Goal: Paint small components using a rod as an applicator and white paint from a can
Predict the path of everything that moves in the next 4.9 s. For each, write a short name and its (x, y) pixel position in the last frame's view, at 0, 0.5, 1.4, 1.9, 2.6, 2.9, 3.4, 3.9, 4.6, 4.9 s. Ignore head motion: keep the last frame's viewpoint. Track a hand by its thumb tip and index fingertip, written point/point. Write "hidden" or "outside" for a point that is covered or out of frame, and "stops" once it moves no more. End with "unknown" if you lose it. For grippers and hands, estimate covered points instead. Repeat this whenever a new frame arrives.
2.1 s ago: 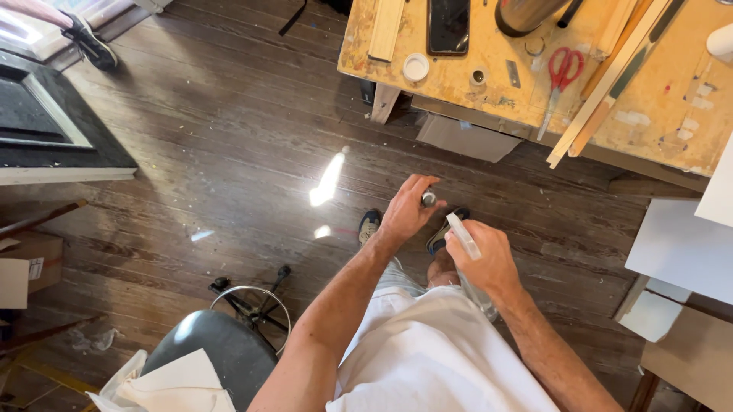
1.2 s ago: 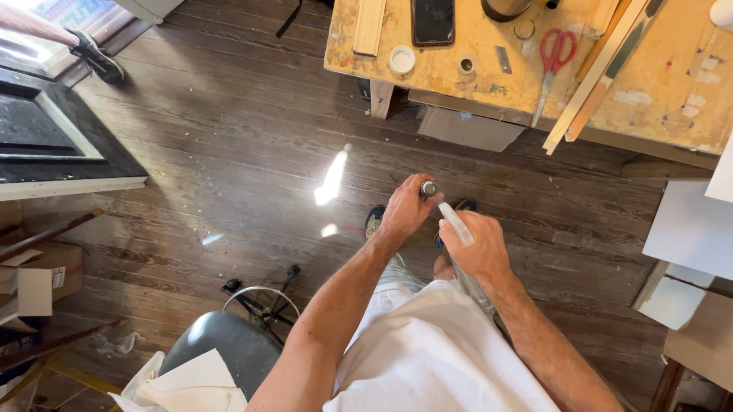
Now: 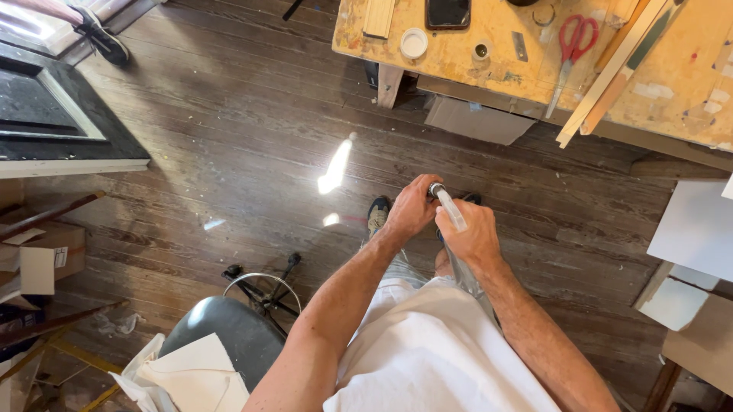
small dark paint bottle: (435, 190) (435, 190) (411, 182) (390, 186) (411, 180) (418, 173) (458, 163) (481, 170) (482, 181) (481, 182)
clear spray bottle: (459, 240) (458, 241) (469, 191) (481, 107) stops
small gray bottle cap: (481, 51) (481, 51) (481, 51) (481, 51) (481, 51) (472, 67) (482, 156) (491, 172) (498, 182) (495, 185)
left hand: (436, 203)/(441, 183) (437, 200)/(440, 181) (425, 189)/(418, 171) (408, 189)/(401, 170) (429, 184)/(422, 163) (438, 174)/(429, 156) (472, 171)/(463, 154) (491, 184)/(487, 163) (495, 196)/(485, 172) (492, 195)/(489, 171)
right hand: (438, 212)/(447, 221) (438, 214)/(448, 223) (466, 181)/(480, 170) (468, 109)/(498, 92) (472, 82)/(501, 38) (459, 79)/(465, 60) (485, 170)/(475, 147) (535, 176)/(486, 169) (486, 211)/(508, 167) (488, 212)/(496, 167)

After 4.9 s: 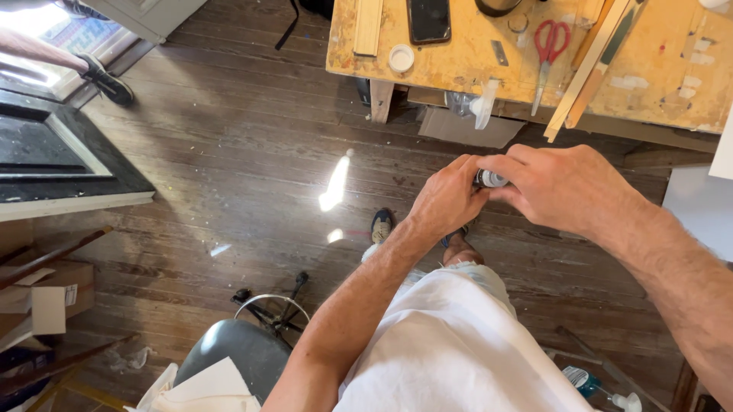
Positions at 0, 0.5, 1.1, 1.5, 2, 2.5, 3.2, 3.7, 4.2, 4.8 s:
small dark paint bottle: (480, 179) (477, 181) (470, 172) (465, 171) (477, 165) (481, 179) (491, 186) (717, 152) (542, 168) (681, 135)
small gray bottle cap: (494, 179) (492, 180) (482, 167) (477, 169) (503, 164) (510, 179) (515, 173) (541, 160) (575, 143) outside
left hand: (491, 190)/(487, 167) (488, 189)/(483, 171) (476, 185)/(478, 162) (471, 184)/(475, 161) (438, 179)/(438, 166) (320, 182)/(309, 188) (314, 225)/(297, 210) (324, 226)/(308, 212) (339, 231)/(327, 217) (338, 235)/(328, 223)
right hand: (489, 204)/(493, 162) (487, 199)/(479, 165) (468, 181)/(480, 158) (461, 178)/(471, 154) (483, 173)/(490, 146) (500, 190)/(499, 165) (530, 162)/(495, 160) outside/(726, 148) (589, 137)/(533, 152) (703, 120)/(641, 123)

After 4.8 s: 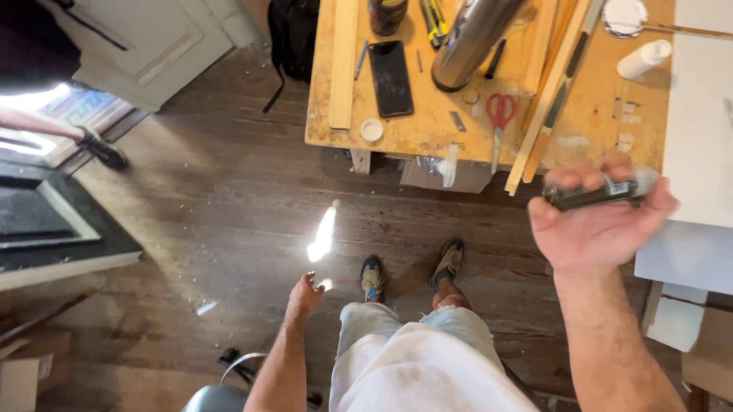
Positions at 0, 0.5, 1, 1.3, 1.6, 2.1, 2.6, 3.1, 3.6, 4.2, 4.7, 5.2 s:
small dark paint bottle: (590, 193) (469, 233) (452, 256) (439, 257) (434, 253) (435, 170) (433, 134) (430, 141) stops
small gray bottle cap: (645, 181) (485, 214) (469, 237) (448, 242) (438, 239) (451, 168) (441, 122) (434, 124) stops
left hand: (326, 283)/(316, 271) (314, 278)/(313, 264) (218, 202)/(258, 184) (257, 211)/(268, 203) (266, 240)/(270, 230) (261, 227)/(326, 206) (279, 248)/(335, 228) (283, 244)/(334, 232) (332, 215)/(368, 222) (452, 295)/(445, 294) (442, 317)/(433, 316) (454, 340)/(440, 353)
right hand: (605, 180)/(555, 185) (465, 236)/(458, 213) (449, 255)/(443, 239) (428, 261)/(425, 241) (421, 259)/(418, 238) (425, 183)/(438, 158) (422, 142)/(431, 122) (485, 239)/(475, 235) (522, 377)/(502, 385) outside/(489, 401) outside outside

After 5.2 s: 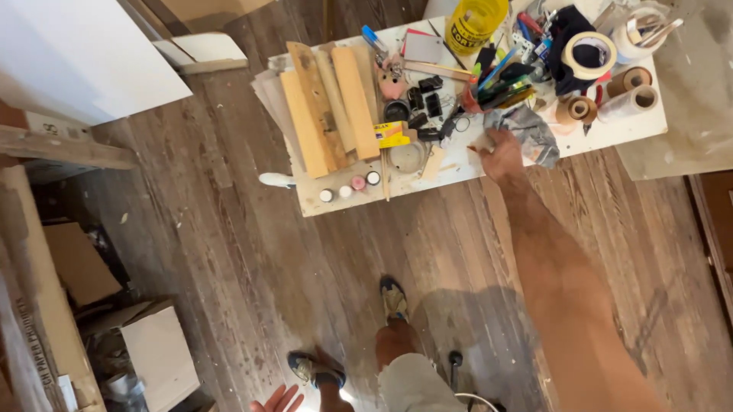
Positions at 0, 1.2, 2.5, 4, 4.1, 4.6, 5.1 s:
gray paint-stained rag: (525, 132) outside outside outside outside outside outside
left hand: (254, 397)/(288, 380) outside outside outside outside outside outside
right hand: (482, 145)/(489, 129) outside outside outside outside outside outside

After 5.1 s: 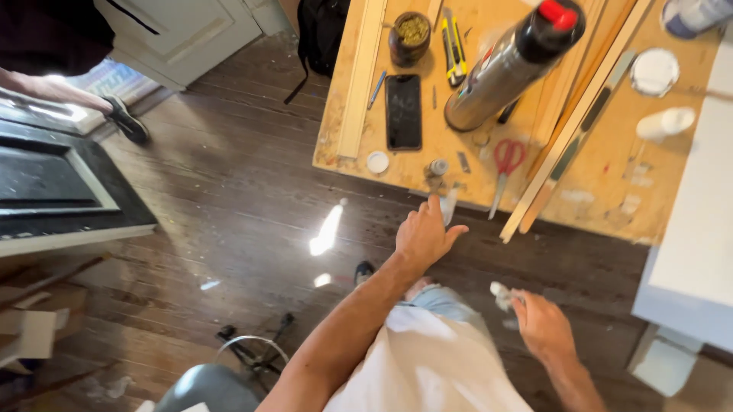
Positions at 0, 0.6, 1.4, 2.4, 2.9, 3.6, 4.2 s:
small dark paint bottle: (434, 173) (434, 173) (434, 173) (442, 170) (483, 191) (478, 181) (459, 184)
clear spray bottle: (446, 206) (354, 215) (335, 60) (332, 54) stops
small gray bottle cap: (439, 167) (439, 167) (439, 167) (443, 163) (477, 180) hidden hidden
gray paint-stained rag: (505, 300) (508, 296) (453, 353) (602, 189) stops
left hand: (465, 228)/(434, 207) (336, 222)/(335, 205) (325, 55)/(334, 49) (425, 176)/(442, 148) (477, 193)/(482, 173) (468, 177)/(499, 161) (449, 191)/(463, 170)
right hand: (513, 302)/(516, 293) (519, 280)/(521, 293) (478, 344)/(474, 365) (432, 184)/(443, 156) (453, 202)/(453, 189) (454, 179)/(462, 172) (434, 184)/(453, 170)

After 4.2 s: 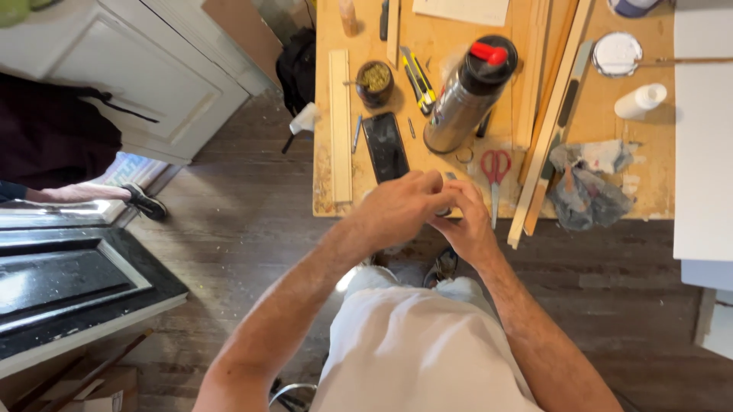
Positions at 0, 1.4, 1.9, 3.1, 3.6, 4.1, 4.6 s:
small dark paint bottle: (443, 212) (444, 206) (445, 205) (443, 197) stops
small gray bottle cap: hidden (426, 208) (417, 203) (403, 185) (411, 187) stops
black smartphone: (386, 147) (386, 147) (386, 147) (372, 132) stops
left hand: (436, 220)/(444, 198) (430, 220)/(425, 193) (419, 212)/(417, 193) (405, 193)/(403, 179) (407, 199)/(406, 174) (392, 209)/(393, 204) (406, 222)/(406, 217)
right hand: (421, 215)/(436, 198) (426, 218)/(434, 189) (425, 212)/(433, 189) (424, 205)/(433, 180) (425, 211)/(439, 180) (608, 219)/(613, 207) (693, 118)/(683, 126)

